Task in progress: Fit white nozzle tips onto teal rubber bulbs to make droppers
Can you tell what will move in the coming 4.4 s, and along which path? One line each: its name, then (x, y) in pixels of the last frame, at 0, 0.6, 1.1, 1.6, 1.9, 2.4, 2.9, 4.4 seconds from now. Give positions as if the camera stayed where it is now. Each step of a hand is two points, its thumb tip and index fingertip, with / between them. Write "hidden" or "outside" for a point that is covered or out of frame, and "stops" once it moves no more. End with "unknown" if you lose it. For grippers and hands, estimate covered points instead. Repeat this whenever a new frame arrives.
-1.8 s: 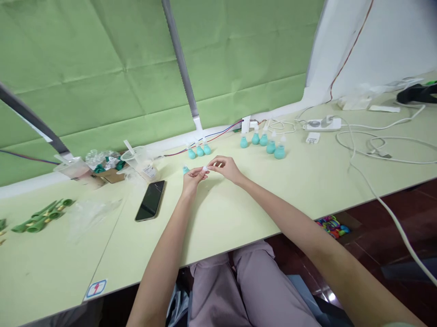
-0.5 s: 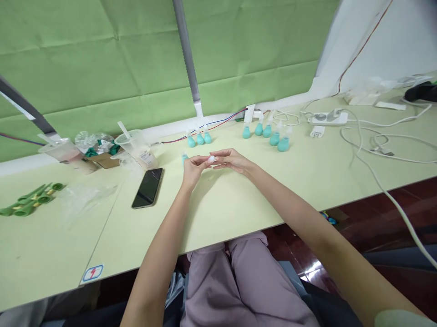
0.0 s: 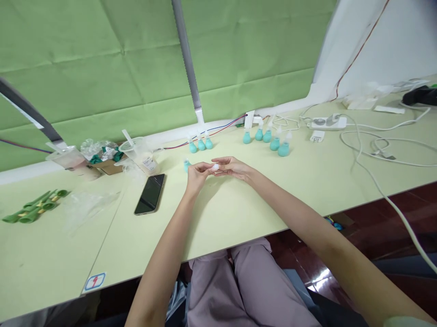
teal rubber bulb: (186, 165) (186, 165) (186, 167) (207, 171) (204, 170) (204, 170) (207, 172) (205, 177)
white nozzle tip: (215, 167) (210, 161) (217, 160) (219, 157) (216, 160) (215, 161) (221, 167) (203, 170)
left hand: (217, 168)/(215, 167) (209, 161)/(211, 166) (194, 165)/(191, 162) (212, 167)/(210, 165) (211, 167)/(210, 167) (211, 167)/(212, 165) (215, 170)/(216, 168) (190, 166)/(201, 166)
right hand: (217, 168)/(212, 161) (212, 163)/(209, 160) (216, 159)/(215, 157) (219, 158)/(216, 156) (218, 158)/(216, 156) (218, 159)/(217, 157) (222, 167)/(225, 166) (206, 187)/(199, 176)

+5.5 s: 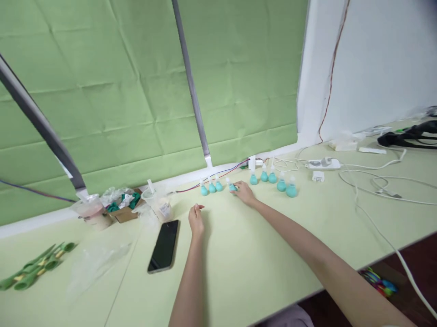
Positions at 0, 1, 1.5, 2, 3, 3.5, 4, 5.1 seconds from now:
teal rubber bulb: (253, 180) (253, 180) (253, 180) (220, 213) (193, 213) (197, 214) stops
white nozzle tip: (253, 170) (253, 170) (240, 186) (225, 207) (232, 203) (224, 208) stops
left hand: (197, 205)/(204, 208) (202, 204)/(209, 210) (205, 204)/(209, 210) (225, 213)/(223, 211) (198, 209)/(186, 204) (229, 212)/(229, 212) (221, 213)/(227, 210) (223, 213)/(226, 214)
right hand: (231, 191)/(231, 187) (229, 187)/(226, 177) (252, 171)/(249, 170) (229, 207)/(225, 205) (233, 204)/(231, 202) (228, 209)/(226, 205) stops

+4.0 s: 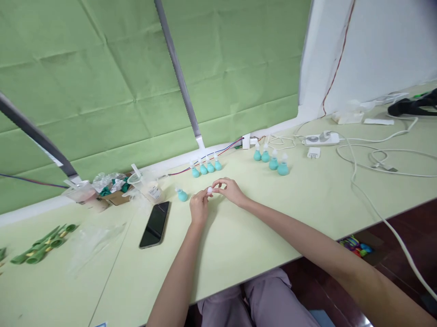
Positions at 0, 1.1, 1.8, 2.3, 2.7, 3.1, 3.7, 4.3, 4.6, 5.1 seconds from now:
teal rubber bulb: (182, 196) (182, 196) (182, 196) (182, 196) (182, 196) (182, 196) (182, 196) (182, 196) (184, 196) (211, 194)
clear plastic dropper stem: (178, 190) (178, 190) (178, 190) (178, 190) (178, 190) (178, 190) (178, 190) (178, 190) (178, 190) (215, 188)
left hand: (206, 194)/(213, 191) (209, 194)/(213, 195) (211, 193)/(212, 193) (212, 193)/(213, 196) (211, 193)/(212, 195) (212, 194)/(212, 196) (205, 196)/(208, 195) (208, 195)/(204, 184) (184, 190)/(173, 188) (214, 193)/(212, 186)
right hand: (212, 189)/(212, 189) (213, 188)/(213, 188) (213, 189)/(213, 188) (212, 189)/(214, 188) (213, 190)/(212, 187) (213, 190)/(214, 188) (223, 189)/(222, 190) (224, 193)/(220, 190) (223, 190)/(220, 189) (218, 187)/(215, 186)

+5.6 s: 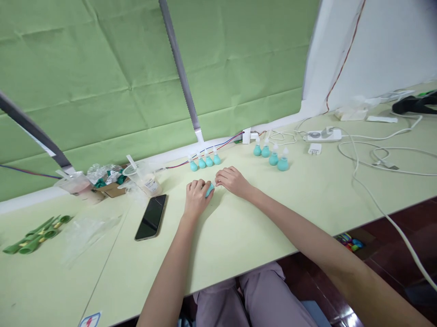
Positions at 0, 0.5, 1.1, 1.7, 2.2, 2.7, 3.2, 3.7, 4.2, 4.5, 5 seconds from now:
teal rubber bulb: (210, 190) (208, 190) (204, 188) (209, 188) (209, 183) (183, 183) (189, 188) (191, 191) (191, 191) (189, 188) (203, 188)
clear plastic dropper stem: (214, 183) (213, 182) (208, 182) (214, 182) (224, 179) (232, 177) (239, 174) (238, 176) (238, 176) (236, 174) (221, 175)
left hand: (212, 189)/(211, 184) (211, 189)/(210, 183) (207, 187)/(205, 181) (212, 189)/(210, 182) (213, 185)/(209, 183) (185, 180)/(184, 180) (193, 184)/(189, 181) (165, 184)/(170, 183) (178, 182)/(178, 181) (196, 188)/(192, 181) (198, 183)/(204, 179)
right hand: (216, 183)/(217, 183) (215, 180)/(217, 184) (231, 181)/(229, 179) (214, 185)/(208, 181) (215, 181)/(209, 179) (238, 170)/(233, 169) (238, 180)/(231, 167) (243, 161)/(240, 160) (235, 175)/(232, 167) (237, 175)/(233, 173) (220, 174)/(218, 173)

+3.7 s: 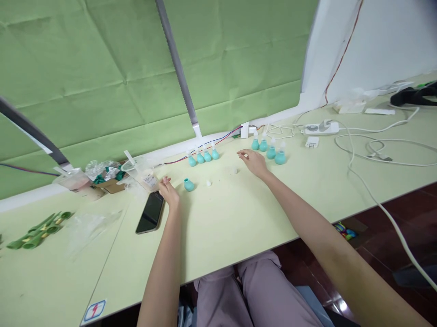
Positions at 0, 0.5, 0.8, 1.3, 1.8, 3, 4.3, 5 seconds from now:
teal rubber bulb: (189, 185) (189, 185) (188, 183) (201, 182) (206, 181) (212, 183) (197, 181) (193, 186)
clear plastic dropper stem: (236, 171) (236, 171) (234, 168) (219, 169) (212, 174) (218, 180) (203, 178) (188, 177)
left hand: (164, 179)/(168, 178) (177, 177)/(177, 177) (195, 183)/(190, 176) (196, 177)/(202, 173) (210, 181)/(207, 178) (216, 186)/(213, 181) (203, 177)/(203, 177) (191, 178)/(188, 176)
right hand: (240, 155)/(237, 155) (233, 169)/(230, 161) (235, 169)/(231, 167) (217, 168)/(216, 167) (214, 175)/(212, 171) (218, 184)/(218, 181) (230, 175)/(228, 173) (223, 178)/(219, 177)

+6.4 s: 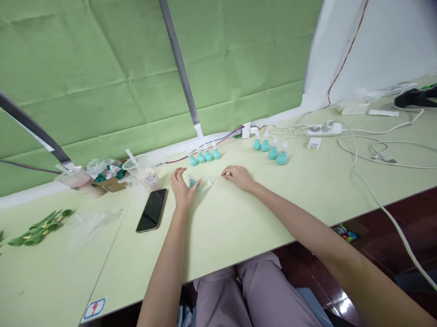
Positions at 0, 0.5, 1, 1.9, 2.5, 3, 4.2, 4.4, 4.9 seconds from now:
teal rubber bulb: (193, 183) (193, 183) (201, 190) (203, 193) (204, 192) (202, 188) (186, 185) (189, 186) (192, 186)
clear plastic dropper stem: (190, 178) (190, 178) (204, 179) (209, 184) (207, 181) (203, 178) (184, 176) stops
left hand: (200, 181)/(189, 169) (195, 178)/(181, 169) (207, 179)/(208, 180) (207, 182)/(213, 186) (207, 177)/(211, 186) (203, 175)/(208, 179) (184, 173)/(188, 175) (185, 174)/(189, 175) (188, 175)/(188, 176)
right hand: (224, 176)/(222, 177) (225, 176)/(221, 177) (218, 174)/(216, 175) (212, 183)/(207, 181) (214, 179)/(205, 170) (218, 175)/(208, 172) (218, 182)/(215, 185) (220, 182)/(217, 183) (218, 183)/(212, 178)

